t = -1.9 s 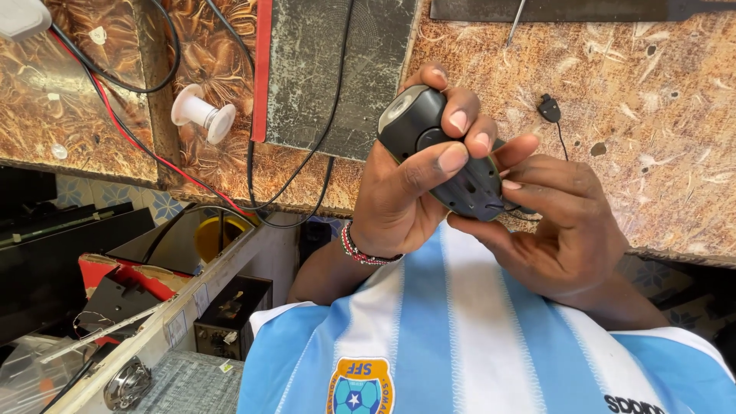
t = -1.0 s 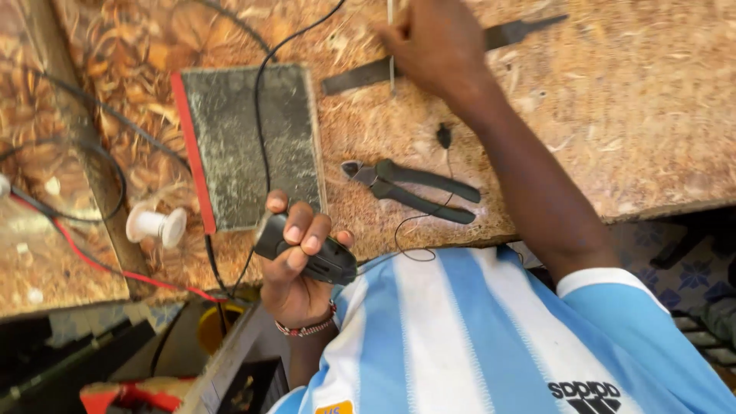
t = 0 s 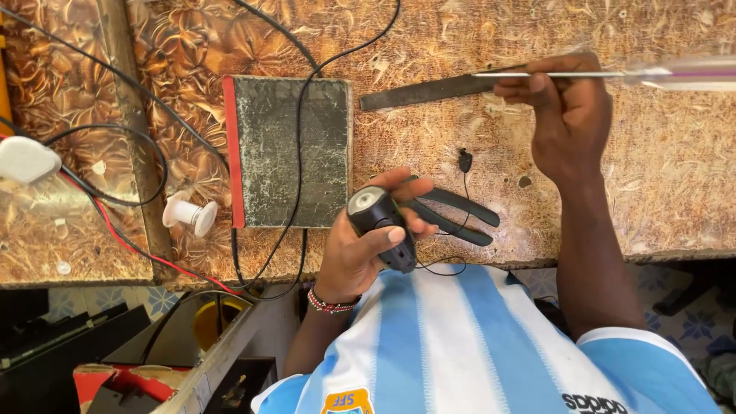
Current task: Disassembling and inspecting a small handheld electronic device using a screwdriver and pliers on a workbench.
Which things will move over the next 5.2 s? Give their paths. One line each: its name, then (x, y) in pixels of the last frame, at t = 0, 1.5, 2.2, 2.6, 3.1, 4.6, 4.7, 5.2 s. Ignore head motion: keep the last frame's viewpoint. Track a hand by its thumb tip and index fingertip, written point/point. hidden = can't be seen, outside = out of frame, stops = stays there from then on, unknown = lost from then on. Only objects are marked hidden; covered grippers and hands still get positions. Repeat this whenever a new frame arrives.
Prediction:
black handheld flashlight device with cord: (382, 228) (385, 240) (381, 216) (378, 217) (387, 213) (401, 215) stops
screwdriver with clear purple handle: (627, 75) (592, 201) (587, 295) (548, 283) (537, 276) (535, 307) (538, 307) (538, 331)
left hand: (400, 231)/(409, 174) (403, 257)/(423, 168) (414, 226)/(395, 175) (410, 227)/(394, 184) (416, 220)/(401, 185) (429, 241)/(420, 192) (414, 230)/(421, 190) (432, 238)/(426, 196)
right hand: (536, 72)/(533, 70) (510, 189)/(510, 174) (490, 270)/(473, 260) (461, 261)/(450, 248) (437, 237)/(458, 257) (431, 269)/(412, 257) (413, 270)/(412, 248) (436, 275)/(401, 268)

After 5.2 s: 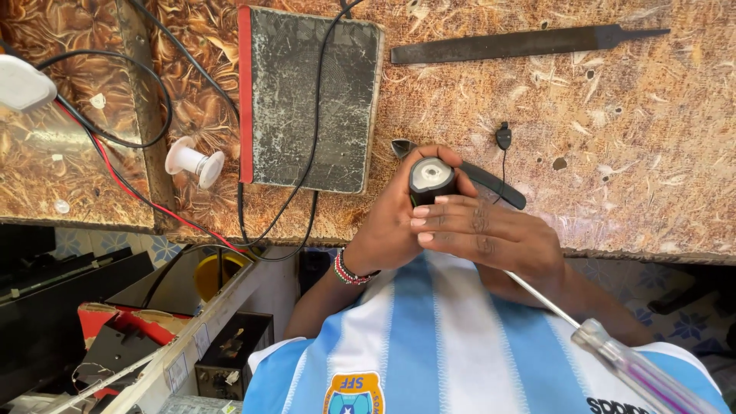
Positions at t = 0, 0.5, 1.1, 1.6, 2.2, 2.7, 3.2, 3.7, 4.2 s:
black handheld flashlight device with cord: (431, 184) (432, 187) (431, 190) (428, 190) (421, 185) (428, 183) (419, 192) (421, 189) (414, 183)
screwdriver with clear purple handle: (575, 325) (573, 327) (594, 316) (590, 324) (597, 302) (606, 288) (638, 272) (605, 281) (596, 272)
left hand: (459, 211)/(456, 164) (463, 234)/(455, 164) (461, 224)/(449, 162) (463, 218)/(447, 161) (463, 216)/(442, 156) (463, 210)/(447, 153) (415, 197)/(436, 153) (448, 216)/(438, 160) (438, 207)/(430, 154)
right hand: (462, 252)/(424, 241) (444, 249)/(429, 231) (478, 244)/(440, 245) (446, 248)/(448, 240) (484, 243)/(445, 242) (454, 241)/(455, 226) (542, 225)/(517, 211) (499, 244)/(480, 234) (469, 230)/(469, 221)

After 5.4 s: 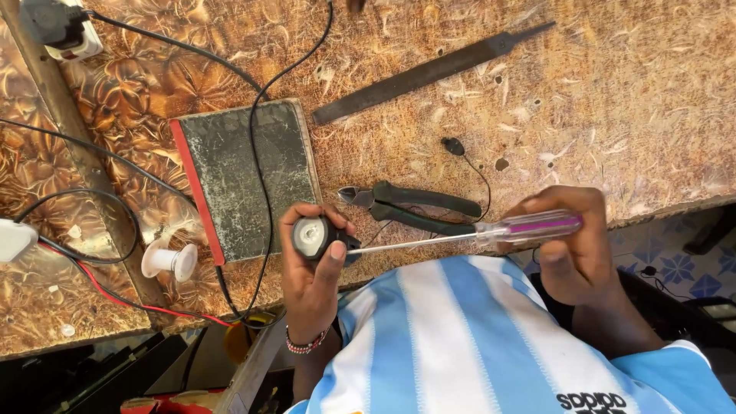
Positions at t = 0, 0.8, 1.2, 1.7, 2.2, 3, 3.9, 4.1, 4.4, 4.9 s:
black handheld flashlight device with cord: (319, 238) (322, 249) (272, 269) (287, 265) (284, 262) (277, 261) (285, 260) (285, 261) (322, 259) (317, 248)
screwdriver with clear purple handle: (477, 235) (496, 263) (538, 290) (587, 320) (594, 320) (558, 324) (567, 307) (565, 307) (557, 308) (551, 312)
left hand: (337, 243)/(320, 214) (329, 260)/(318, 227) (261, 283)/(252, 244) (270, 285)/(263, 245) (272, 285)/(260, 245) (271, 283)/(255, 245) (277, 280)/(261, 242) (276, 283)/(262, 243) (284, 277)/(286, 289) (280, 274)/(278, 273)
right hand: (555, 247)/(535, 213) (508, 287)/(478, 246) unknown

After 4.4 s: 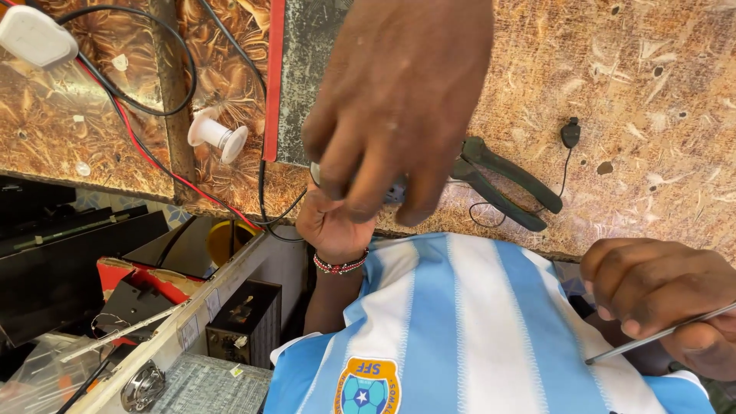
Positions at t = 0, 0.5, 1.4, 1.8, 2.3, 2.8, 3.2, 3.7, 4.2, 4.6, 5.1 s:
black handheld flashlight device with cord: (385, 187) (382, 174) (425, 158) (424, 155) (425, 151) outside stops
screwdriver with clear purple handle: (679, 328) (660, 329) (651, 335) (641, 333) (657, 320) (649, 318) (641, 323) (656, 319) outside outside outside
left hand: (335, 191)/(330, 205) (327, 187)/(330, 185) (373, 189)/(363, 110) (377, 178)/(373, 114) (387, 179)/(391, 121) (305, 152)/(277, 97) (317, 122)/(248, 87) (328, 121)/(259, 81) (301, 114)/(275, 91) (297, 110)/(289, 92) (302, 108)/(293, 89)
right hand: (687, 333)/(628, 331) (688, 323)/(630, 321) (666, 331)/(638, 317) (689, 316)/(629, 310) (682, 310)/(620, 308) (678, 307)/(621, 305) (674, 308)/(616, 306) (663, 310)/(607, 309) (683, 318)/(610, 317) (709, 314)/(623, 313) (694, 305)/(620, 303)

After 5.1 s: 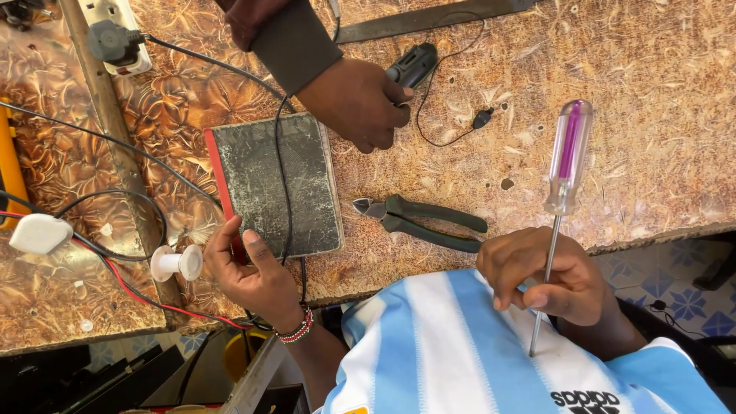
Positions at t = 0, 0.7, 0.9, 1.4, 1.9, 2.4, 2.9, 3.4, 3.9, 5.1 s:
screwdriver with clear purple handle: (559, 219) (554, 208) (554, 208) (631, 233) (554, 219) (476, 192) (501, 229) (484, 205) (493, 204) (484, 156)
left hand: (245, 235)/(237, 222) (245, 235)/(239, 221) (246, 235)/(238, 222) (249, 242)/(242, 230) (283, 241)/(284, 226) (328, 224)/(333, 211) (345, 211)/(348, 203) (340, 210)/(345, 202) (335, 209)/(340, 199) (330, 212)/(338, 203)
right hand: (527, 295)/(500, 308) (527, 273)/(498, 286) (533, 275)/(500, 288) (624, 237)/(578, 248) (457, 187)/(451, 186) (436, 184)/(436, 180) (443, 191)/(435, 182) (440, 181)/(428, 172) (429, 181)/(422, 173) (477, 187)/(456, 179)

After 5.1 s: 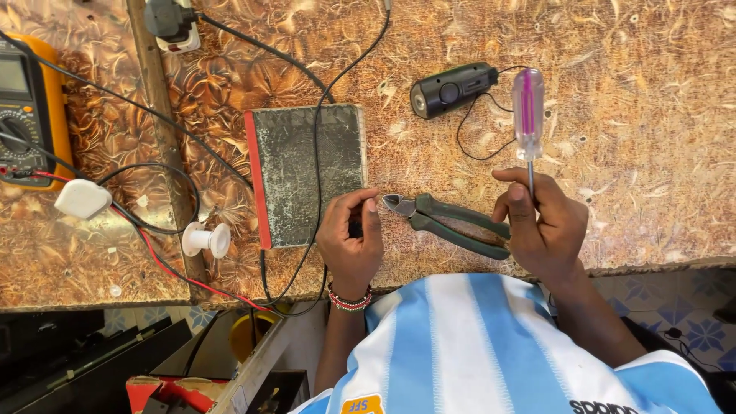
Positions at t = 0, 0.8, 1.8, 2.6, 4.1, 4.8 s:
screwdriver with clear purple handle: (530, 155) (540, 157) (537, 158) (522, 152) (539, 208) (515, 190)
left hand: (366, 198)/(374, 190) (382, 237)/(393, 224) (434, 274)/(440, 246) (429, 274)/(437, 247) (424, 339)/(449, 311) (416, 306)/(440, 293)
right hand: (520, 186)/(497, 177) (518, 193)/(504, 182) (509, 194)/(501, 182) (501, 193)/(497, 182) (523, 215)/(514, 207) (499, 205)/(494, 196)

